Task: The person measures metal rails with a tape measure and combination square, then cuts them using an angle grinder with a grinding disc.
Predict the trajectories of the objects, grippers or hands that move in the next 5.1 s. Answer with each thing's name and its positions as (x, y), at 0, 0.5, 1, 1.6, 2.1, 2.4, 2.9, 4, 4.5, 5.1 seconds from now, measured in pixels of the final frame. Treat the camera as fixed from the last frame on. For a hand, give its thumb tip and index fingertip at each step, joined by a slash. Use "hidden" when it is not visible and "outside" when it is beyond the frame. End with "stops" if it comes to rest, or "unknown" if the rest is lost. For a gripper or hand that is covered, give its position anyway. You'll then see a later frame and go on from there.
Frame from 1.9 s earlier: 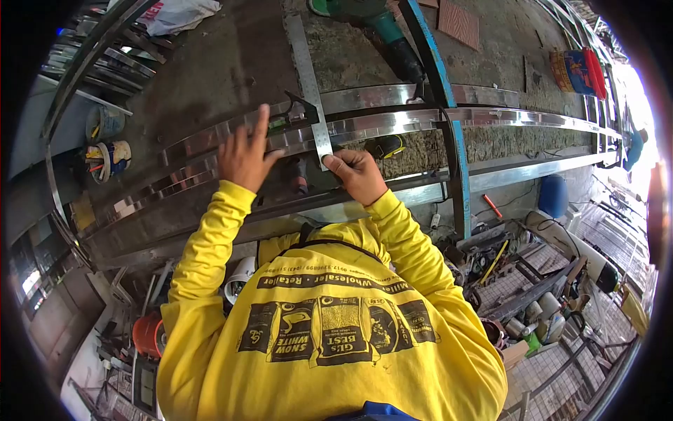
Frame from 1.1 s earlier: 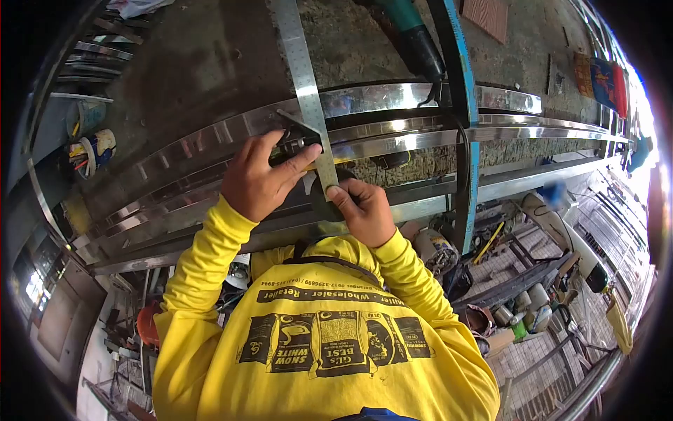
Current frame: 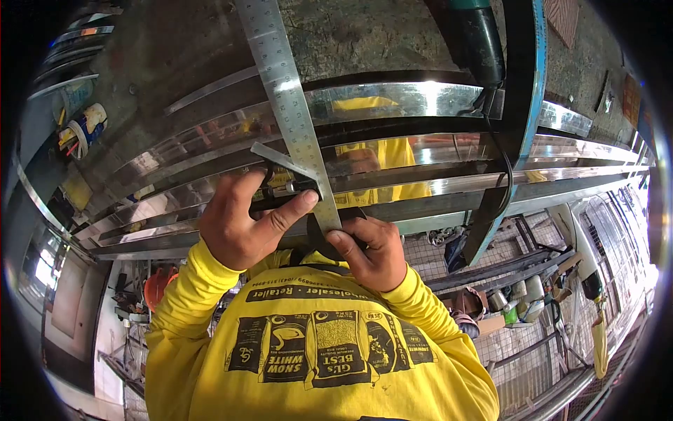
steel combination square with black head: (297, 126) (299, 128) (302, 132) (304, 134) (305, 129) (304, 128) (304, 127) (283, 133) (285, 136) (298, 129)
loose dark green grinding disc: (332, 234) (406, 255) (358, 238) (351, 238) (350, 215) (354, 225) (353, 219) (337, 253) (322, 253) (328, 245)
long shiny steel square rail: (363, 196) (363, 196) (363, 196) (363, 196) (363, 196) (363, 196) (363, 196) (363, 196) (363, 196) (378, 197)
left hand: (291, 206)/(314, 193) (281, 204)/(313, 193) (281, 208)/(314, 196) (283, 207)/(314, 195) (280, 206)/(313, 193) (279, 206)/(313, 192) (280, 203)/(312, 191) (272, 210)/(289, 195) (270, 209)/(289, 195) (254, 234)/(234, 184)
right hand: (330, 237)/(336, 236) (391, 265)/(428, 229) (344, 244)/(357, 216) (339, 245)/(350, 211) (330, 230)/(345, 192) (339, 237)/(349, 210) (335, 232)/(349, 203) (360, 267)/(363, 251) (322, 268)/(314, 249) (324, 258)/(322, 245)

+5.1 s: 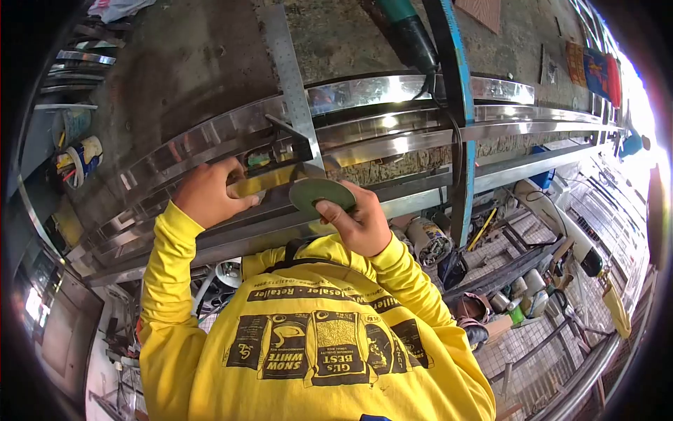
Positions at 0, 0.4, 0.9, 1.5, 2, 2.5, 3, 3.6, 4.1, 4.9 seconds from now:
loose dark green grinding disc: (322, 198) (323, 194) (323, 197) (386, 188) (357, 189) (349, 189) (335, 166) (336, 151) (343, 179) (340, 170)
left hand: (257, 204)/(240, 165) (284, 181)/(308, 153) (284, 177)/(311, 155) (284, 180)/(313, 156) (282, 180)/(311, 157) (282, 181)/(310, 158) stops
right hand: (319, 208)/(317, 201) (323, 204)/(322, 198) (324, 206)/(325, 199) (374, 198)/(373, 189) (350, 199)/(354, 177) (342, 202)/(345, 175) (328, 183)/(339, 171) (331, 159)/(336, 157) (336, 186)/(342, 186) (332, 176)/(338, 174)

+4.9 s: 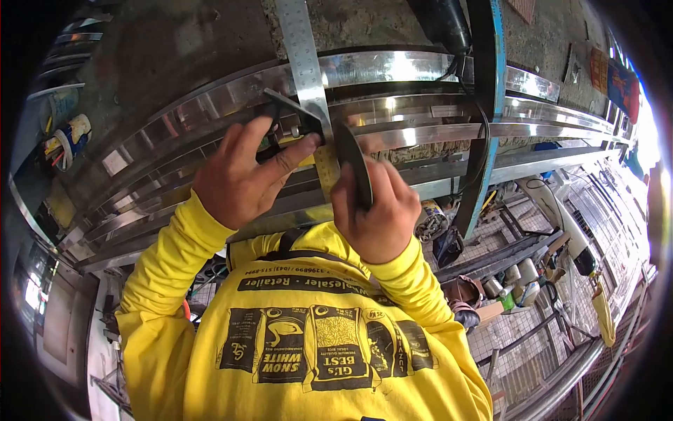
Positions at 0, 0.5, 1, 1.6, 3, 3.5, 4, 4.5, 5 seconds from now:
steel combination square with black head: (308, 88) (310, 90) (294, 82) (289, 68) (296, 84) (301, 83) (301, 84) (303, 82) (309, 83)
loose dark green grinding disc: (353, 165) (401, 189) (318, 201) (321, 187) (387, 204) (412, 164) (403, 161) (359, 174) (353, 163)
left hand: (279, 169)/(313, 141) (286, 169)/(318, 140) (234, 175)/(220, 126) (275, 173)/(297, 127) (275, 159)/(300, 133) (278, 160)/(312, 136) (275, 160)/(311, 137) (274, 162)/(311, 136) (277, 162)/(306, 134)
right hand: (343, 172)/(351, 170) (390, 198)/(391, 180) (319, 212)/(318, 202) (321, 198)/(322, 189) (395, 216)/(392, 211) (407, 173)/(397, 160) (396, 173)/(390, 160) (349, 191)/(356, 167) (347, 177)/(359, 170)

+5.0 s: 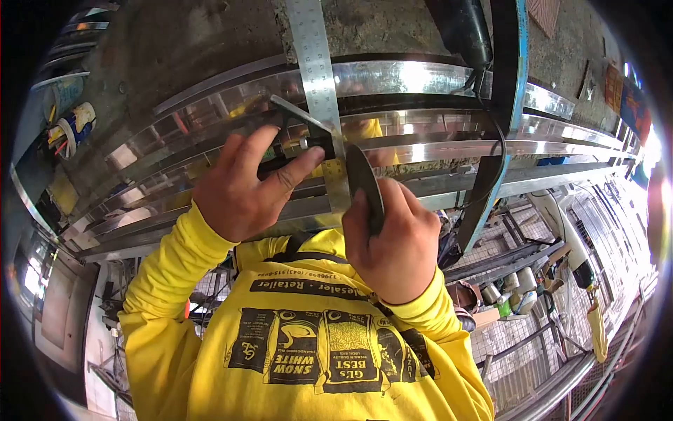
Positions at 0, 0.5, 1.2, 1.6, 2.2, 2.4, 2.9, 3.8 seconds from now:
steel combination square with black head: (321, 95) (321, 88) (324, 89) (322, 88) (321, 101) (320, 106) (239, 146) (484, 260)
loose dark green grinding disc: (364, 187) (365, 156) (367, 161) (367, 157) (362, 194) (393, 217) (406, 242) (420, 274)
left hand: (284, 176)/(315, 151) (284, 175)/(319, 151) (281, 176)/(317, 150) (281, 177)/(316, 149) (287, 176)/(317, 150) (290, 178)/(316, 153) (217, 169)/(245, 160) (362, 172)/(315, 143)
right hand: (356, 201)/(369, 196) (351, 176)/(367, 174) (349, 175)/(360, 174) (350, 175)/(359, 174) (351, 215)/(360, 203) (384, 236)/(389, 227) (379, 244)/(375, 230) (422, 295)/(416, 284)

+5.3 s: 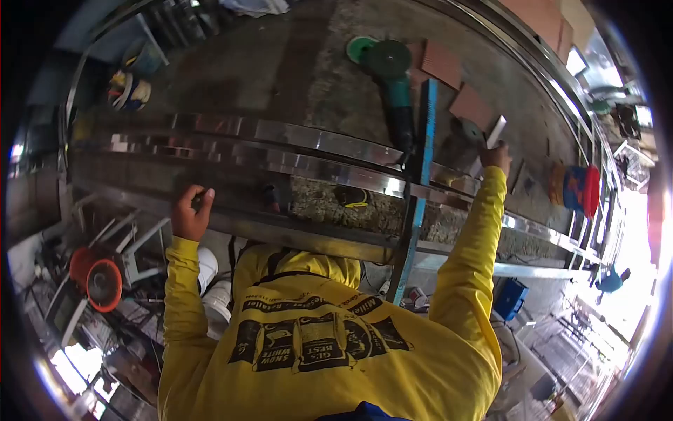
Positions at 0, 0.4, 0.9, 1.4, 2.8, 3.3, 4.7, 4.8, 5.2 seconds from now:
teal and black angle grinder: (393, 86) (398, 81) (430, 114) (365, 319) (367, 233) (353, 244) (332, 244) stops
long shiny steel square rail: (331, 171) (331, 171) (331, 171) (331, 171) (331, 171) (331, 171) (315, 174) stops
left hand: (212, 190)/(205, 193) (237, 196)/(230, 195) (276, 230)/(280, 202) (270, 334)/(326, 321) (321, 285)/(335, 268) (273, 217)/(274, 188) (258, 161)/(261, 157) stops
right hand: (481, 136)/(496, 138) (381, 100)/(409, 88) (386, 140)/(423, 116) (359, 357)/(369, 291) (377, 240)/(360, 207) (365, 232)/(350, 220) (329, 225)/(342, 209) stops

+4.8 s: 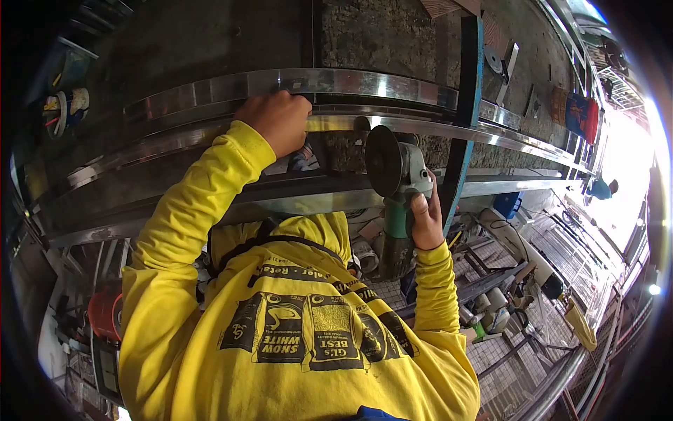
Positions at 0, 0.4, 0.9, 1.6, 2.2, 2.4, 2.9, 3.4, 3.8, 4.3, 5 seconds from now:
right hand: (418, 194)/(413, 167) (418, 195)/(413, 167) (419, 195)/(415, 168) (419, 192)/(417, 163) (420, 190)/(420, 166) (422, 189)/(420, 165) (423, 189)/(420, 164) (425, 187)/(419, 165) stops

